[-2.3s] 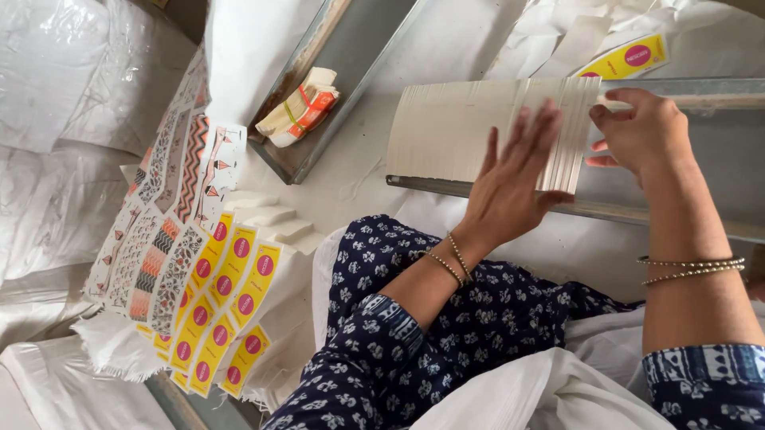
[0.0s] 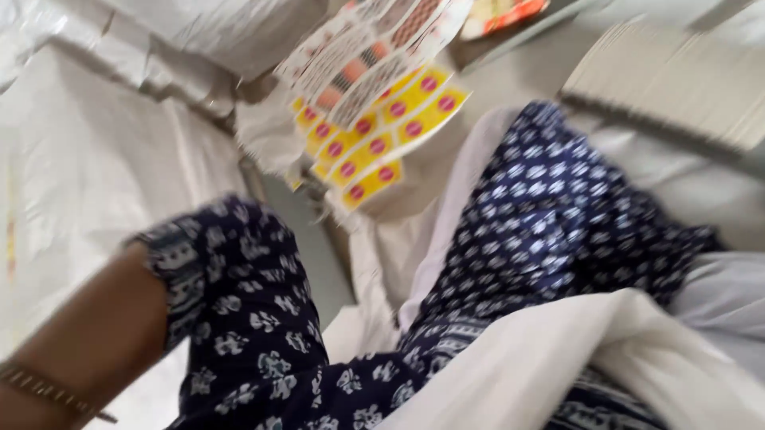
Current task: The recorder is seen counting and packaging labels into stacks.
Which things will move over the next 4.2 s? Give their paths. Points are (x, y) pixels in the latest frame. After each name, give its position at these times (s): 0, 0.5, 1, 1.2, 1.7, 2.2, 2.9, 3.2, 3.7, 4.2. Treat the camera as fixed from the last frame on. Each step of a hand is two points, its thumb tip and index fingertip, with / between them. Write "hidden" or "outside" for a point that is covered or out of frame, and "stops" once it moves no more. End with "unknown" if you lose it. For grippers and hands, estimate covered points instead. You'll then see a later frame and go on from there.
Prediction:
left hand: (343, 214)/(368, 162) (265, 329)/(279, 300) (442, 164)/(430, 140) (438, 140)/(417, 95) (419, 124)/(410, 106) (359, 116)/(348, 97) (356, 115)/(347, 90) (344, 119)/(330, 96) (337, 115)/(320, 95) (335, 114)/(318, 93)

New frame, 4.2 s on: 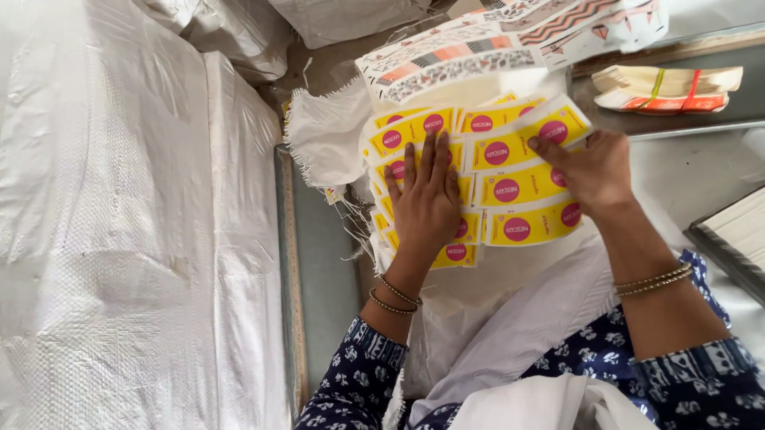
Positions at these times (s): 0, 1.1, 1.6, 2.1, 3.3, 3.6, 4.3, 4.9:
bunch of yellow labels: (531, 182) (688, 394) outside outside outside outside outside outside
left hand: (453, 171)/(441, 136) (652, 379)/(652, 357) (751, 348)/(731, 324) outside outside outside outside outside
right hand: (530, 143)/(537, 136) outside outside outside outside outside outside outside

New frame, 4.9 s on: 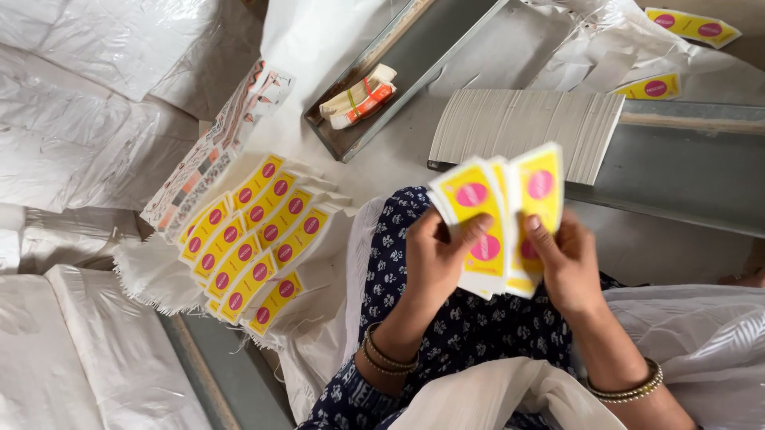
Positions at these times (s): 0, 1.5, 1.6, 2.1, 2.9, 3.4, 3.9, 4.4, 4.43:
bunch of yellow labels: (500, 221) (464, 219) (456, 230) (373, 279) (368, 284) (401, 280) (383, 272) (381, 260) (383, 259)
left hand: (484, 222)/(474, 211) (451, 228)/(422, 202) (418, 247)/(376, 212) (304, 320)/(316, 273) (326, 291)/(309, 247) (373, 248)/(370, 232) (374, 283)/(352, 238) (364, 274)/(360, 228) (370, 273)/(359, 229)
right hand: (527, 222)/(523, 219) (473, 256)/(488, 231) (461, 261)/(480, 232) (398, 292)/(390, 258) (401, 285)/(394, 255) (427, 264)/(401, 245) (394, 286)/(391, 254) (392, 271)/(388, 237) (394, 269)/(389, 234)

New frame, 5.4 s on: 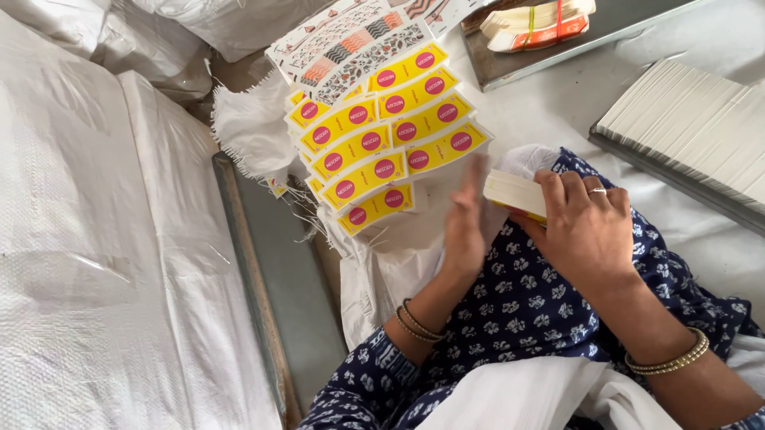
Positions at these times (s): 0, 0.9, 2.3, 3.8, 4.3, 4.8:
bunch of yellow labels: (519, 195) (523, 204) outside hidden hidden hidden
left hand: (451, 196)/(472, 159) (507, 170)/(506, 147) outside unknown
right hand: (516, 217)/(545, 181) (510, 220)/(552, 208) outside unknown

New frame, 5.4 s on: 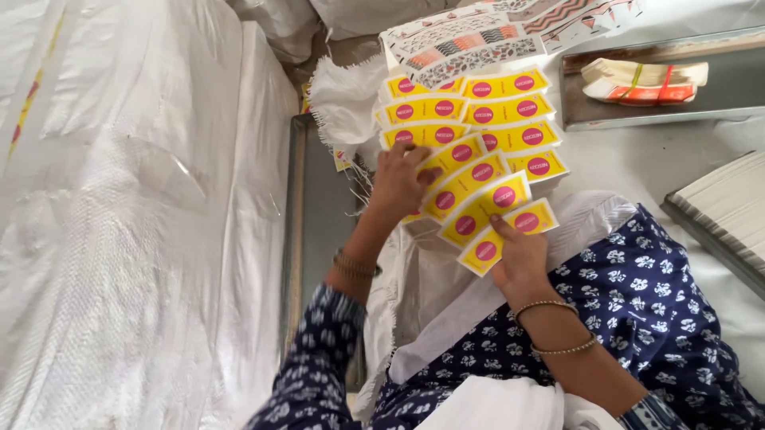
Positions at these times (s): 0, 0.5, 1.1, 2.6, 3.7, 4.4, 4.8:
bunch of yellow labels: (484, 201) (593, 267) (659, 304) (716, 312) (709, 306) (729, 290) (695, 263)
left hand: (438, 171)/(429, 149) (526, 237)/(539, 227) (626, 254)/(612, 243) (655, 264)/(655, 256) (690, 284)/(685, 281) (702, 281)/(696, 268) (697, 266)/(683, 246)
right hand: (491, 217)/(504, 199) (622, 275)/(630, 250) (674, 306)/(679, 287) (726, 319)/(737, 304) (734, 319)/(723, 322) (731, 321)/(741, 297) outside

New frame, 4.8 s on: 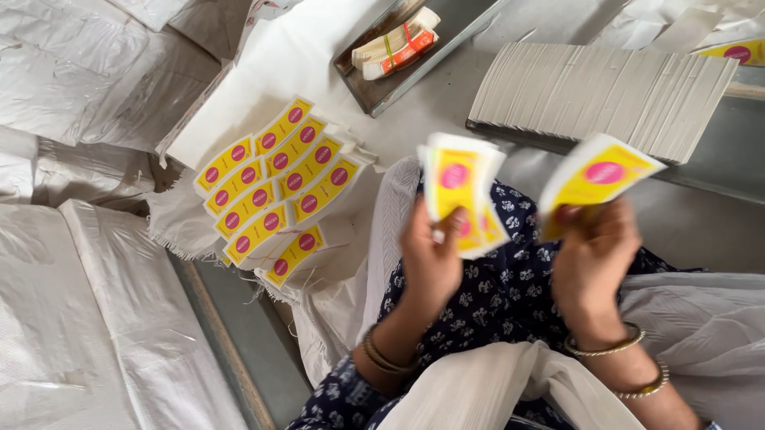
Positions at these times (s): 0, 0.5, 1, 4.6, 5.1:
bunch of yellow labels: (469, 197) (514, 193) (430, 244) hidden hidden
left hand: (459, 208)/(451, 191) (506, 208)/(482, 179) (408, 245)/(420, 225) (282, 232)/(263, 204) (292, 233)/(280, 204)
right hand: (572, 200)/(577, 185) (540, 219)/(514, 208) (446, 256)/(438, 224) unknown

